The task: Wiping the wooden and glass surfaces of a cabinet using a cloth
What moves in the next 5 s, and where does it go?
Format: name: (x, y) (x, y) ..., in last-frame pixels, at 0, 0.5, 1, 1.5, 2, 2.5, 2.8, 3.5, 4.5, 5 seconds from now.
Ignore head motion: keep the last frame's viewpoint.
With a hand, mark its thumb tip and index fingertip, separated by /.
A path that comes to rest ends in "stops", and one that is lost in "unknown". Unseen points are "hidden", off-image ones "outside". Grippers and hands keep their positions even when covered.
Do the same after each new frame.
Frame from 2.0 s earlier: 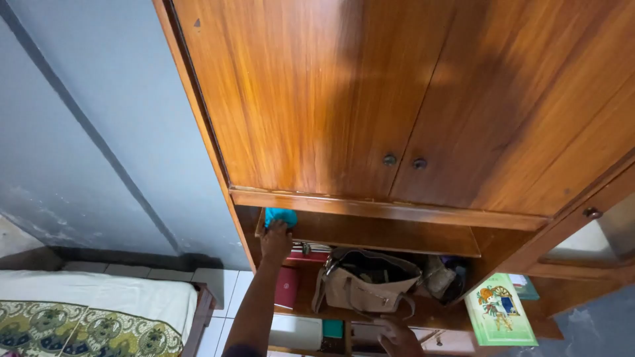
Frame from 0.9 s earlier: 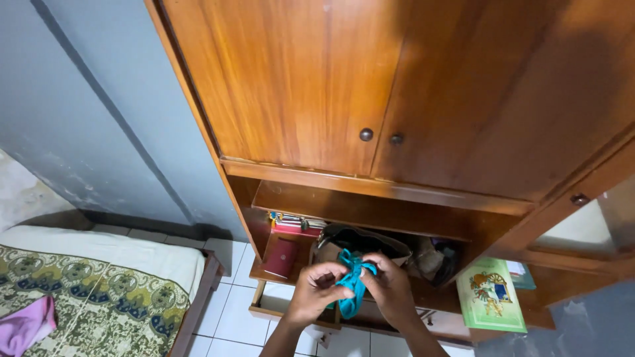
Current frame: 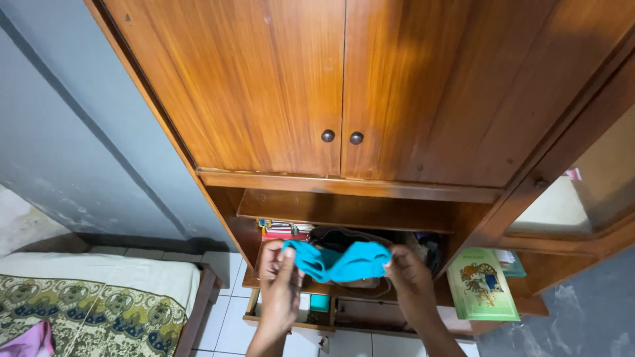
teal cloth: (339, 263) (361, 272) (409, 309) (415, 329) (431, 335) (430, 331) (421, 322) (413, 304) (399, 295) (399, 295)
left hand: (289, 252)/(286, 248) (327, 258)/(316, 239) (395, 306)/(397, 313) (400, 311)/(397, 299) (429, 321)/(420, 320) (425, 316)/(431, 316) (427, 314)/(423, 308) (412, 303)/(409, 296) (441, 310)/(439, 303) (468, 288)/(462, 283)
right hand: (388, 262)/(386, 257) (407, 264)/(403, 258) (439, 271)/(434, 263) (443, 331)/(437, 314) (449, 343)/(440, 318) (451, 324)/(441, 326) (447, 313)/(448, 313) (423, 300)/(426, 297) (478, 325)/(487, 328) (493, 306)/(498, 306)

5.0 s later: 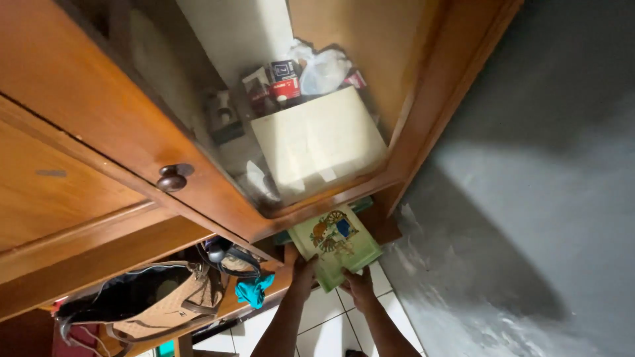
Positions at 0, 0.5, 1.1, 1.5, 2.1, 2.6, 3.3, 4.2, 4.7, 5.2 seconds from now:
light green illustrated book: (334, 243) (344, 259) (338, 247) (327, 212) (322, 217) (315, 231) stops
tan handbag: (149, 302) (149, 302) (149, 302) (149, 302) (149, 302) (149, 302) (149, 302) (146, 323) (151, 311) (173, 301)
left hand: (316, 255)/(313, 248) (301, 254)/(301, 252) (304, 272)/(304, 264) (289, 228)/(289, 221) (324, 244)/(303, 228) (318, 278)/(305, 259) outside outside/(35, 352) (76, 328)/(85, 326) outside/(60, 347)
right hand: (341, 268)/(351, 260) (379, 276)/(378, 255) (374, 251)/(375, 244) (352, 234)/(357, 215) (321, 240)/(327, 217) (327, 270)/(330, 246) (224, 351)/(210, 322) outside/(102, 347) outside (99, 327)/(112, 318)

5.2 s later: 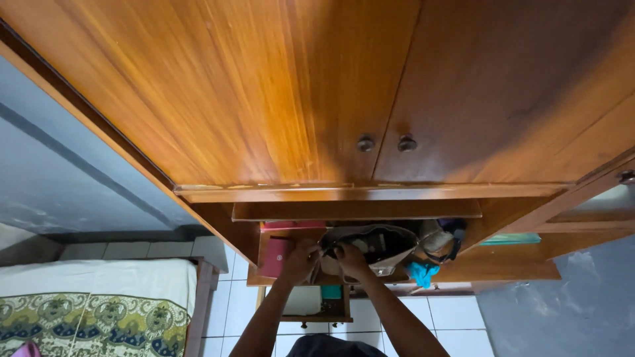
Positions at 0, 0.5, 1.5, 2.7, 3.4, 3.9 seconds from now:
tan handbag: (367, 250) (365, 255) (354, 262) (356, 262) (370, 277) (394, 258)
left hand: (320, 254)/(322, 248) (319, 259)/(320, 263) (298, 264)/(301, 266) (330, 272)/(327, 272) (350, 250)/(358, 236) (387, 250)/(369, 236)
right hand: (334, 246)/(334, 244) (324, 256)/(326, 252) (380, 254)/(377, 252) (369, 261)/(362, 242) (381, 279)/(378, 275) (404, 247)/(407, 248)

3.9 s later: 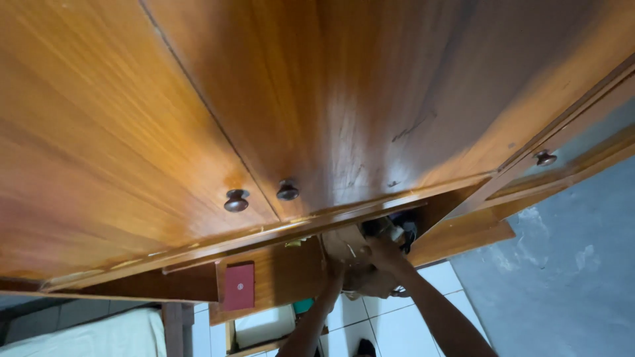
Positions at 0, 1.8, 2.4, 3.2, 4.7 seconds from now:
tan handbag: (355, 260) (347, 250) (338, 244) (341, 256) (341, 256)
small dark red book: (239, 287) (239, 287) (239, 287) (243, 297) (254, 342)
left hand: (344, 257)/(325, 243) (328, 241)/(328, 239) (342, 241)/(344, 243) (254, 312)/(240, 310) (234, 347)/(236, 334)
right hand: (360, 250)/(363, 249) (365, 253)/(362, 252) (345, 253)/(357, 230) (276, 304)/(264, 279) (272, 336)/(270, 326)

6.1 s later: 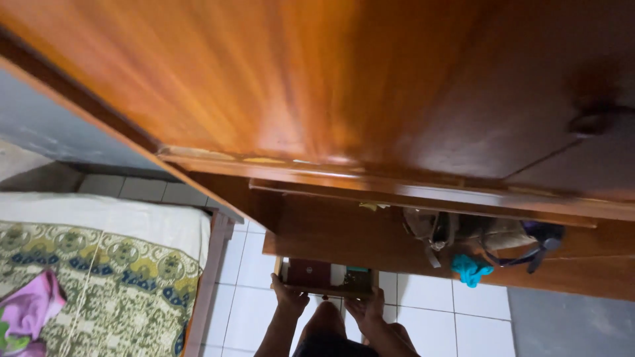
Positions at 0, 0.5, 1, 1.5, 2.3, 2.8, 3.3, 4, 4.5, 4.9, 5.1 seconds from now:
teal cloth: (470, 270) (470, 270) (470, 270) (470, 270) (470, 270) (470, 270) (466, 258) (627, 349) (600, 337) outside (607, 337)
wooden drawer: (326, 279) hidden hidden hidden hidden hidden hidden (354, 279) stops
small wooden cabinet door: hidden (337, 280) (337, 280) (330, 278) (359, 279) hidden hidden hidden hidden hidden hidden
left hand: (303, 290)/(276, 274) (292, 251)/(306, 254) (294, 257)/(304, 258) (321, 280)/(331, 285) (342, 266)/(354, 259) (360, 272)/(368, 275) (414, 289)/(412, 282) (619, 341)/(598, 330) (594, 345)/(573, 329) (620, 327)/(595, 324) (588, 301)/(574, 300)
right hand: (374, 285)/(362, 286) (377, 270)/(370, 272) (398, 282)/(392, 281) (377, 293)/(364, 301) (385, 272)/(376, 268) (454, 291)/(454, 286) (474, 268)/(471, 268) outside outside outside/(628, 326) outside/(632, 321)

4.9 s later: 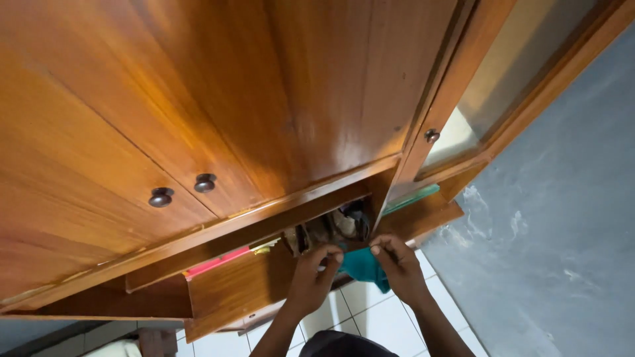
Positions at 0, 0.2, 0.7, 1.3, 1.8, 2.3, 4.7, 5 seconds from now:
teal cloth: (363, 267) (348, 263) (352, 259) (353, 264) (400, 244) (493, 190) outside outside
left hand: (341, 254)/(343, 259) (330, 248)/(334, 250) (347, 265)/(349, 268) (320, 239)/(326, 227) (386, 251)/(371, 204) (491, 184)/(485, 179) unknown
right hand: (374, 247)/(371, 248) (367, 246)/(364, 245) (368, 258)/(359, 236) (369, 257)/(357, 253) (409, 237)/(403, 228) (525, 173)/(515, 168) outside outside

